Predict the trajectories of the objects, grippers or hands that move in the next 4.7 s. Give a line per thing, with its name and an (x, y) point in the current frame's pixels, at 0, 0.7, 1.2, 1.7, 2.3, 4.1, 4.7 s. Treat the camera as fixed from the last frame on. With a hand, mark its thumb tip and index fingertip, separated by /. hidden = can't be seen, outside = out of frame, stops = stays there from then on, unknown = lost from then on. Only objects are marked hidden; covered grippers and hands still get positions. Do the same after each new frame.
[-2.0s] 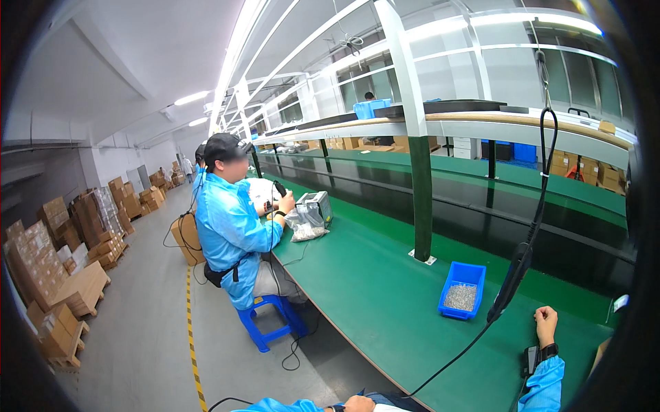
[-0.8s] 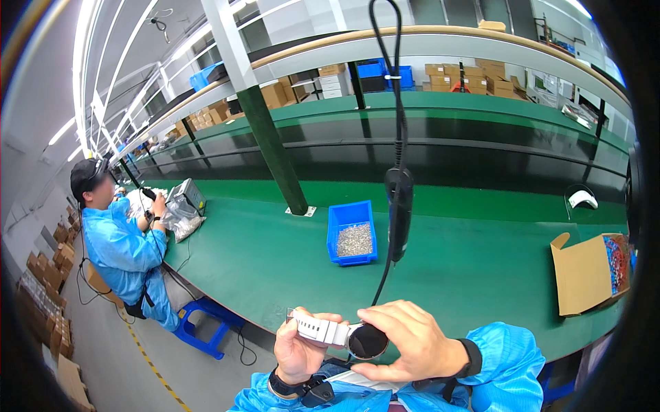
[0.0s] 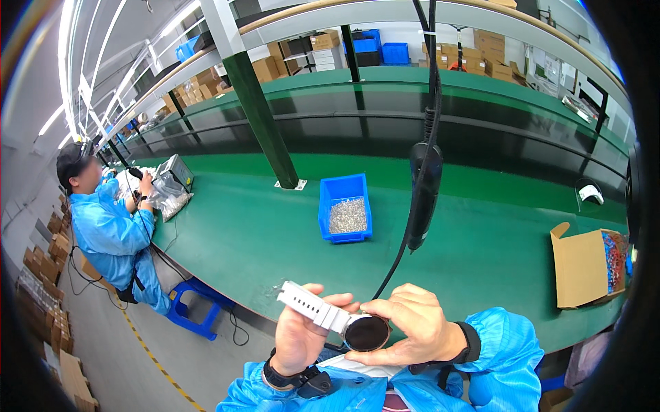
smartwatch with white strap: (358, 330) (354, 327) (353, 337) (344, 360) (279, 356) hidden hidden
left hand: (298, 318)/(319, 289) (321, 326)/(329, 295) (278, 311)/(324, 297) (314, 326)/(346, 330) (289, 360)/(293, 350) (312, 354)/(315, 350) (316, 352)/(318, 348)
right hand: (357, 350)/(365, 308) (351, 345)/(363, 306) (350, 350)/(358, 312) (347, 379)/(326, 350) (435, 289)/(441, 262) (422, 226)/(419, 224) (423, 222)/(421, 220)

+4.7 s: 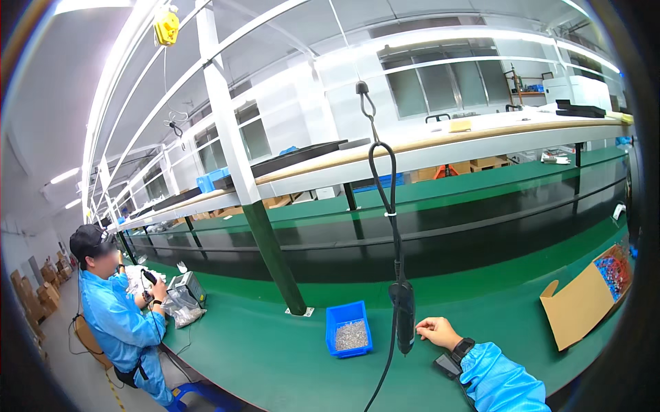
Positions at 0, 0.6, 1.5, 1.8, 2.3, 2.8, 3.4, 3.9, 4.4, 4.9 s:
left hand: outside outside outside (321, 323)/(307, 300) (337, 317)/(339, 309) unknown

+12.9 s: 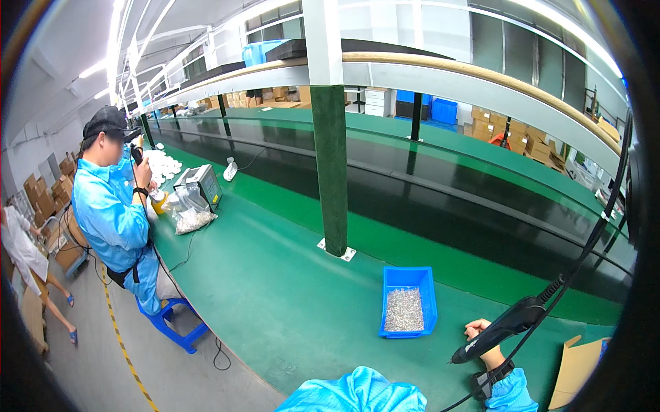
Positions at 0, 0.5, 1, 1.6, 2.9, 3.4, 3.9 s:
blue bin of screws: (407, 302) (407, 302) (407, 302) (407, 302) (358, 287) stops

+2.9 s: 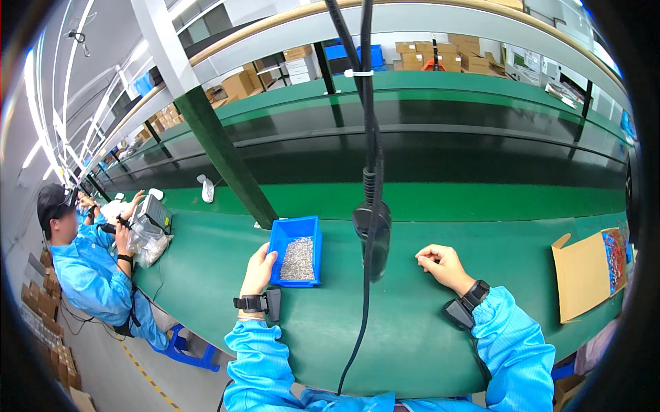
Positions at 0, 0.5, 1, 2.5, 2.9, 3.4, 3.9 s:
black electric screwdriver: (373, 238) (373, 238) (373, 238) (408, 264) (495, 285) (526, 270) (547, 278)
curved white plastic housing with wire: (206, 188) (206, 188) (206, 188) (201, 258) (371, 340) (402, 319) (402, 319)
left hand: (276, 254)/(277, 242) (277, 249)/(269, 237) (216, 218)/(209, 205) (193, 239)/(193, 216) (414, 341)/(426, 319) (319, 244)/(324, 224) (300, 261)/(297, 262)
right hand: (420, 259)/(417, 259) (420, 259)/(418, 257) (423, 260)/(420, 258) (387, 322)/(402, 269) (455, 323)/(471, 279) (494, 293)/(504, 260) (523, 306)/(527, 249)

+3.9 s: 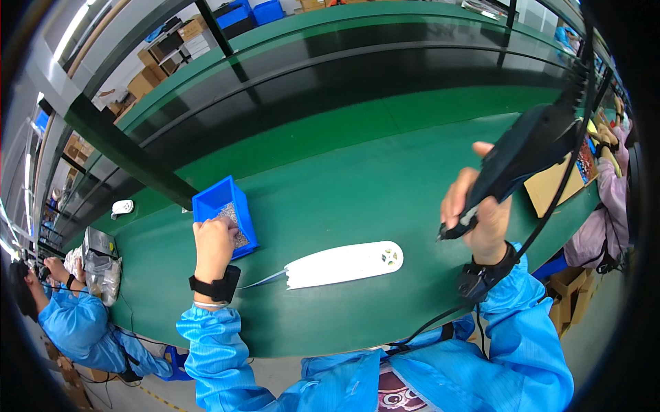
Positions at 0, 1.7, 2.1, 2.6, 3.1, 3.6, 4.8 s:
black electric screwdriver: (516, 160) (486, 176) (487, 186) (441, 155) (427, 157) (413, 158) (455, 178)
left hand: (234, 229)/(231, 231) (393, 274)/(386, 271) (387, 269)/(384, 267) (331, 257)/(324, 255) (338, 260)/(328, 259) (338, 260)/(328, 259) (378, 281)/(373, 275)
right hand: (492, 206)/(473, 139) (469, 253)/(421, 172) (443, 263)/(404, 182) (441, 207)/(401, 159) unknown

